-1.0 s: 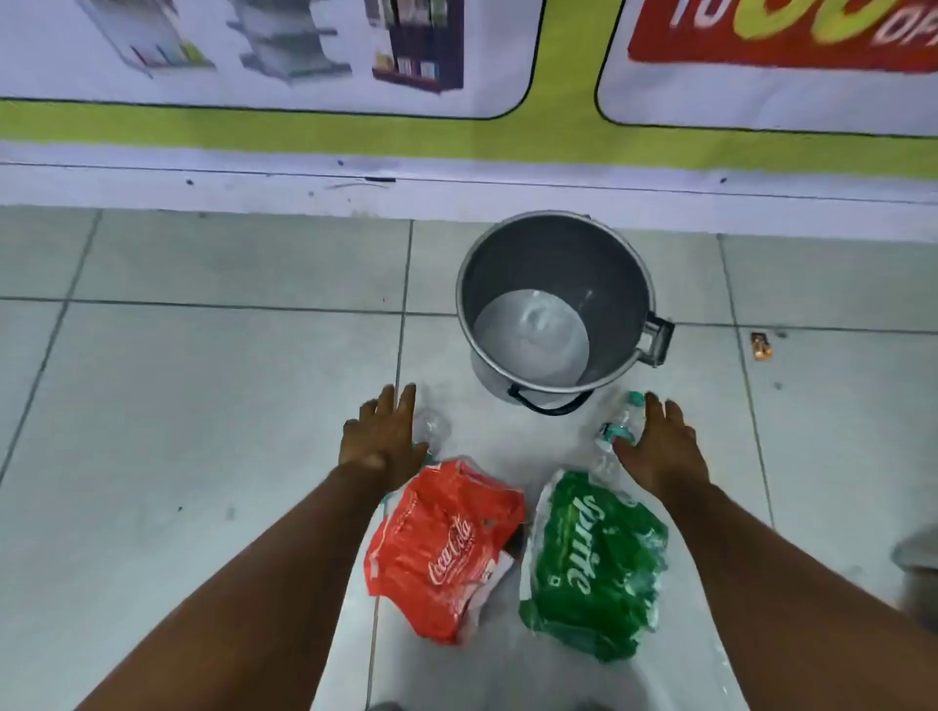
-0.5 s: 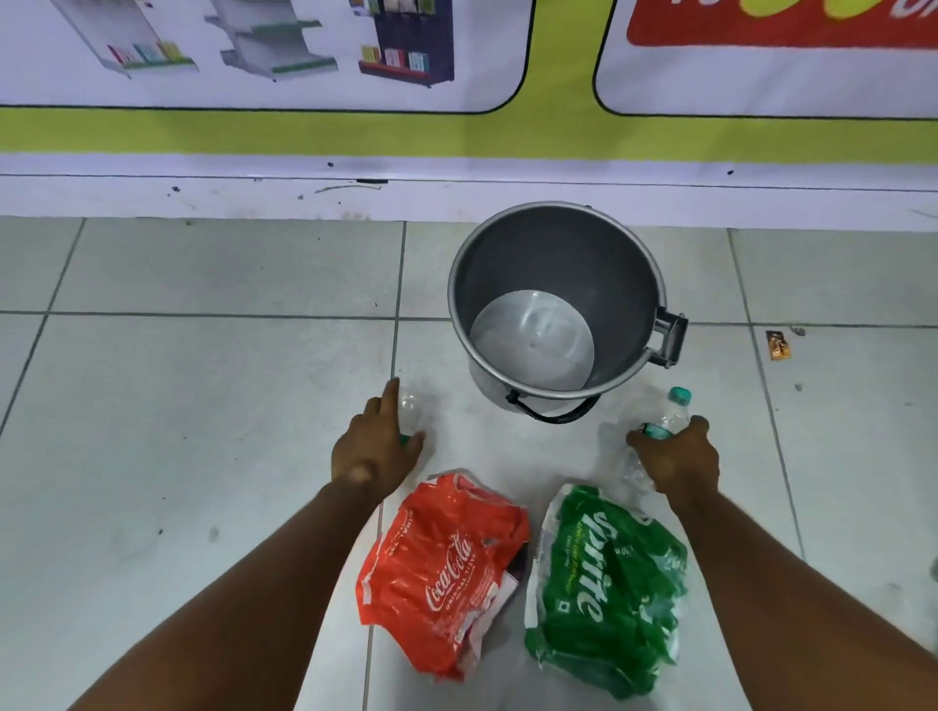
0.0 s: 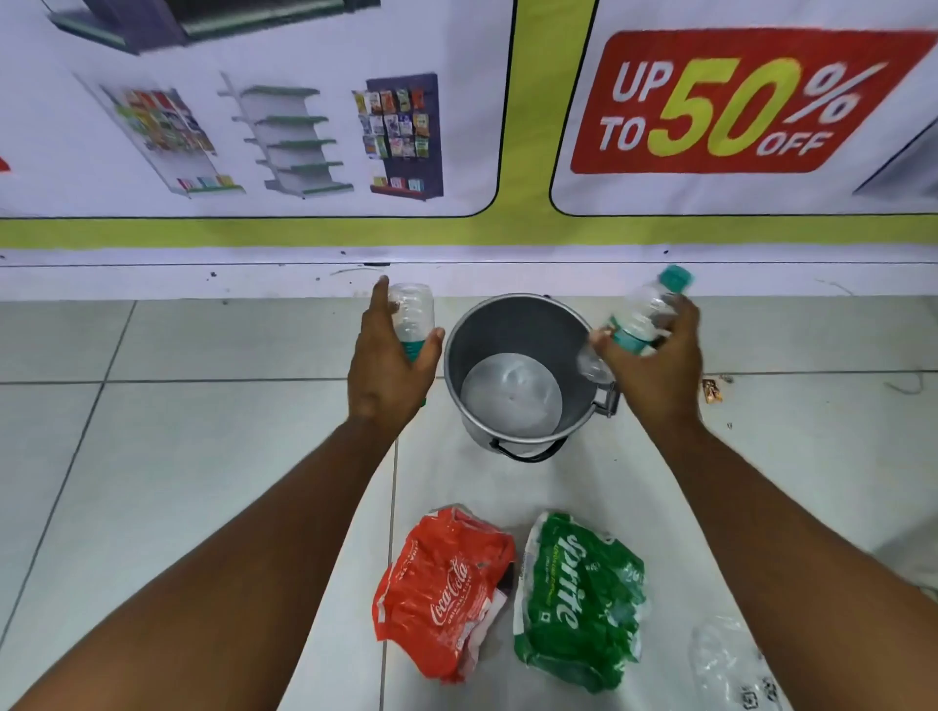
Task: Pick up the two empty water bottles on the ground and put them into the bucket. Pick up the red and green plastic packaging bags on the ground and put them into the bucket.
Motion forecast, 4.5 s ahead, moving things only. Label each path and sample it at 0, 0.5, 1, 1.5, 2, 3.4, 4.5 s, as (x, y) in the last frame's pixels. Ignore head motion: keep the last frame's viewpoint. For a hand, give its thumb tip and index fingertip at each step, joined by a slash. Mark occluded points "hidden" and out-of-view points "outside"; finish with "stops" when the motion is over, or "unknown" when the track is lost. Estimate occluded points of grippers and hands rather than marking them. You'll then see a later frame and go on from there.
clear water bottle with teal label: (413, 331) (438, 339) (514, 305) (523, 379) (523, 379) (523, 379) hidden
clear water bottle with teal label: (633, 328) (530, 402) (530, 402) (530, 402) (530, 402) hidden hidden
red Coca-Cola plastic packaging: (444, 591) (444, 591) (444, 591) (444, 591) (444, 591) (535, 277) (489, 368)
green Sprite plastic packaging: (580, 598) (580, 598) (580, 598) (580, 598) (580, 598) (739, 280) (506, 316)
left hand: (440, 330)/(383, 279) (466, 336)/(414, 292) (548, 311)/(495, 256) (505, 446)/(461, 379) (431, 651)/(468, 542) (543, 319)/(514, 277) (434, 341)/(392, 277)
right hand: (594, 335)/(653, 300) (568, 383)/(610, 341) (658, 397)/(703, 348) (591, 445)/(625, 377) (567, 675)/(572, 550) (692, 305)/(770, 257) (515, 359)/(526, 301)

